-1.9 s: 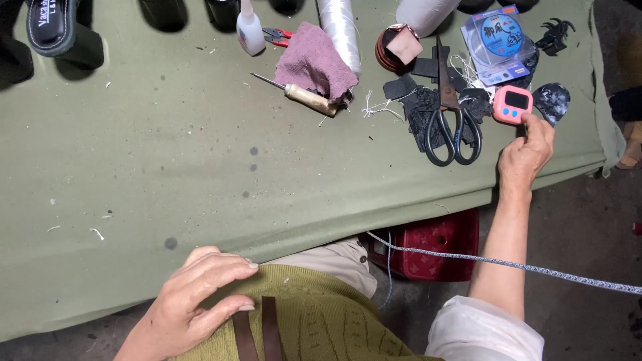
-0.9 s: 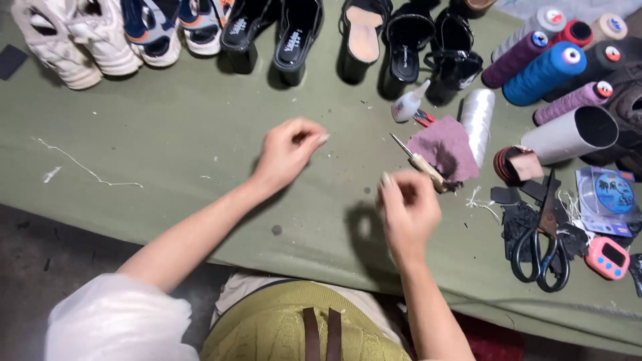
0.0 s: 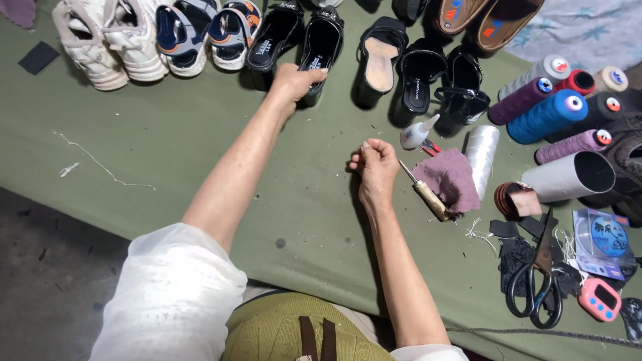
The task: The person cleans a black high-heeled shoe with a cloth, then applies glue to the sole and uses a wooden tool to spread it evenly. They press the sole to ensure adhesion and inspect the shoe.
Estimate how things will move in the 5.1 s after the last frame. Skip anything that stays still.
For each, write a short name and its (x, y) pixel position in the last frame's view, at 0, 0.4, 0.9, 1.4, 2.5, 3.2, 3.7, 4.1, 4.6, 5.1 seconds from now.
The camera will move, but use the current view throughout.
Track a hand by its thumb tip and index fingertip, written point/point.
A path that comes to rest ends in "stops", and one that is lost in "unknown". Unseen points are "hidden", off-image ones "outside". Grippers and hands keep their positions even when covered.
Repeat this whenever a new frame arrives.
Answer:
black patent high-heeled mule with buckle: (321, 48) (331, 99) (323, 124) (334, 125) (328, 133) (341, 149) (348, 141) (362, 153) (360, 150) (355, 168)
purple cleaning cloth: (448, 179) (448, 179) (437, 168) (475, 179) (388, 178) (370, 133) (345, 181) (386, 169) (390, 172) (382, 190)
left hand: (327, 73)/(322, 77) (319, 141)/(322, 141) (324, 163)/(310, 156) (361, 237)/(364, 226) (316, 141)/(315, 126) (329, 156)/(330, 136) (335, 151)/(326, 128) (352, 166)/(338, 136) (346, 173)/(327, 138) (337, 148)/(365, 147)
right hand: (363, 146)/(369, 144) (366, 157)/(364, 160) (435, 176)/(458, 165) (487, 184)/(498, 179) (401, 165)/(410, 163) (376, 141)/(377, 126) (355, 185)/(352, 170) (390, 162)/(392, 150) (369, 177)/(401, 158) (367, 187)/(384, 174)

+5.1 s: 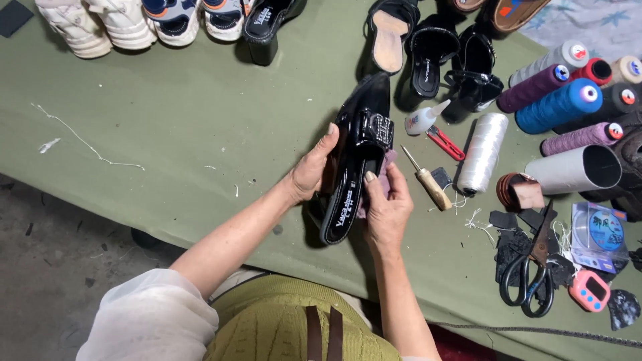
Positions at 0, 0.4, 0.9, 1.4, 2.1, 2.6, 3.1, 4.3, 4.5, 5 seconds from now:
black patent high-heeled mule with buckle: (356, 155) (356, 155) (357, 151) (361, 157) (359, 149) (362, 140) (357, 147) (350, 86) (350, 86) (341, 132)
purple cleaning cloth: (382, 178) (370, 163) (369, 164) (369, 160) (370, 156) (379, 149) (364, 183) hidden hidden (370, 151)
left hand: (337, 133)/(366, 133) (344, 135)/(374, 139) (341, 131)/(370, 138) (348, 141)/(367, 140) (338, 126)/(369, 136) (347, 115)/(378, 116) (356, 122)/(359, 112) (392, 160)/(392, 100) (369, 117)/(359, 80) (340, 138)/(318, 96)
right hand: (367, 175)/(385, 162) (369, 175)/(369, 161) (366, 185)/(366, 162) (361, 168)/(357, 142) (363, 187)/(351, 167) (391, 173)/(374, 151) (368, 197)/(366, 185) (397, 149)/(410, 174) (347, 155)/(347, 142) (366, 165)/(371, 149)

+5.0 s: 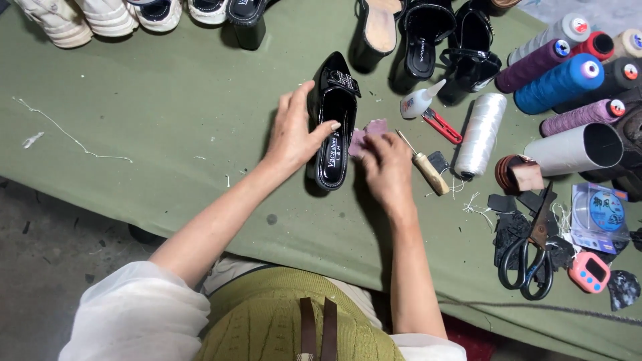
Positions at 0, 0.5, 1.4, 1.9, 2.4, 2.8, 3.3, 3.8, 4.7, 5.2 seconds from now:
black patent high-heeled mule with buckle: (335, 118) (332, 120) (332, 120) (332, 120) (332, 120) (333, 120) (336, 116) (344, 125) (360, 136) (352, 128)
purple cleaning cloth: (366, 137) (374, 152) (374, 152) (374, 152) (363, 139) (339, 110) (341, 127) (340, 137) (388, 136) (357, 136)
left hand: (335, 126)/(311, 82) (236, 227)/(185, 131) (201, 182)/(166, 119) (272, 130)/(273, 118) (342, 129)/(310, 110) (327, 124)/(308, 109) (323, 127)/(310, 108) (326, 131)/(319, 117) (347, 128)/(354, 113) (326, 105)/(357, 105)
right hand: (363, 153)/(367, 136) (357, 161)/(366, 141) (378, 157)/(391, 142) (398, 158)/(413, 145) (370, 148)/(366, 131) (342, 119)/(339, 106) (337, 135)/(327, 126) (345, 147)/(331, 134) (380, 136)/(397, 114) (365, 159)/(362, 142)

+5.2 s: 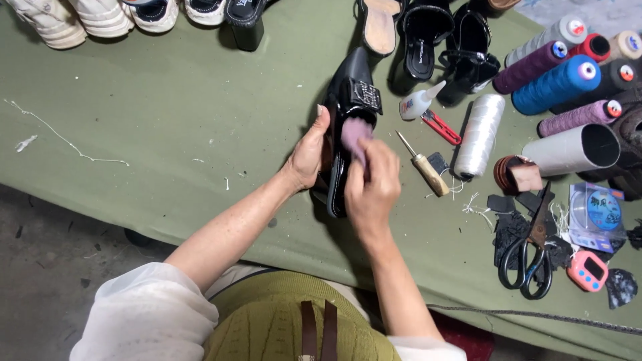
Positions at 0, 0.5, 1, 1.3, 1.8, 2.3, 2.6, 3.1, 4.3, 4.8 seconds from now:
black patent high-heeled mule with buckle: (350, 128) (356, 131) (357, 140) (366, 142) (362, 130) (352, 120) (357, 126) (372, 134) stops
purple cleaning cloth: (355, 136) (356, 153) (374, 152) (383, 147) (369, 155) (368, 144) (358, 160) hidden hidden (364, 155)
left hand: (323, 105)/(355, 105) (331, 102)/(368, 129) (339, 112)/(377, 124) (348, 112)/(387, 123) (341, 106)/(382, 122) (326, 91)/(370, 106) (332, 99)/(376, 116) (352, 116)/(375, 120) (347, 117)/(380, 125) (346, 118)/(376, 128)
right hand: (363, 159)/(360, 142) (351, 171)/(340, 155) (376, 176)/(373, 153) (384, 173)/(382, 149) (363, 178)/(354, 156) (383, 170)/(371, 146) (363, 186)/(350, 166) (372, 149)/(369, 139) (365, 158)/(357, 150) (357, 174)/(354, 153)

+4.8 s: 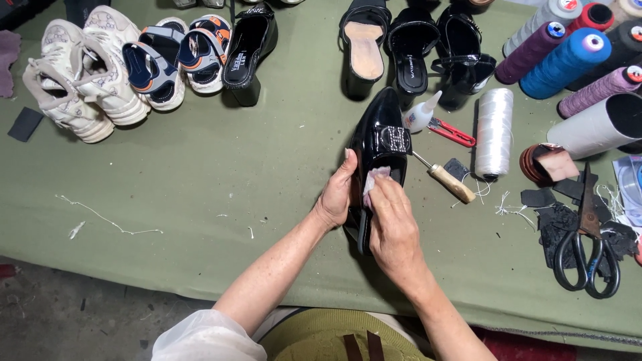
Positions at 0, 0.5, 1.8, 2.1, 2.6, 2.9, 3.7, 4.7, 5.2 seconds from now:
black patent high-heeled mule with buckle: (377, 162) (358, 149) (353, 148) (371, 162) (369, 164) (384, 178) (366, 161) (335, 138) (332, 141)
purple cleaning cloth: (375, 183) (356, 235) (369, 243) (390, 217) (392, 212) (447, 117) (409, 130) (361, 213) (360, 223)
left hand: (352, 148)/(384, 151) (324, 133)/(376, 141) (316, 127)/(370, 135) (335, 136)/(394, 155) (371, 166)/(351, 132) (380, 185)/(374, 142) (364, 157)/(361, 139) (331, 135)/(331, 129) (328, 137)/(324, 133)
right hand: (373, 202)/(364, 183) (361, 254)/(353, 239) (371, 254)/(368, 245) (356, 224)/(395, 194) (403, 202)/(387, 200) (444, 116)/(458, 96) (408, 138)/(410, 122) (364, 222)/(360, 207) (347, 218)/(370, 204)

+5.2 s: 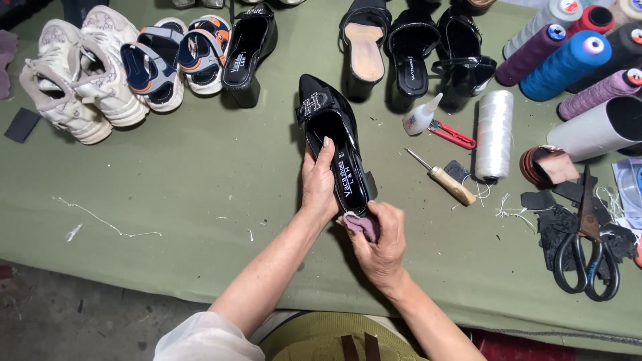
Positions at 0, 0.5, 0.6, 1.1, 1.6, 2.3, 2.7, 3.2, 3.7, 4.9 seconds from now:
black patent high-heeled mule with buckle: (334, 143) (335, 144) (335, 143) (341, 139) (338, 140) (326, 137) (344, 132) (372, 134) (361, 142) (340, 122)
purple cleaning cloth: (361, 226) (366, 220) (362, 216) (373, 196) (373, 191) (392, 197) (381, 210) (389, 227) (389, 247) (366, 195)
left hand: (330, 139)/(326, 135) (332, 138)/(329, 136) (332, 139)/(330, 138) (338, 139)/(339, 140) (335, 137)/(337, 143) (323, 133)/(326, 145) (347, 138)/(335, 119) (355, 149)/(354, 124) (342, 157)/(388, 146) (347, 148)/(347, 141)
right hand: (348, 220)/(372, 207) (360, 224)/(369, 215) (361, 217)/(366, 211) (376, 191)/(378, 184) (377, 188)/(379, 181) (393, 189)/(396, 179) (347, 212)/(373, 176) (368, 202)/(374, 187) (374, 207)/(359, 190) (375, 201)/(372, 191)

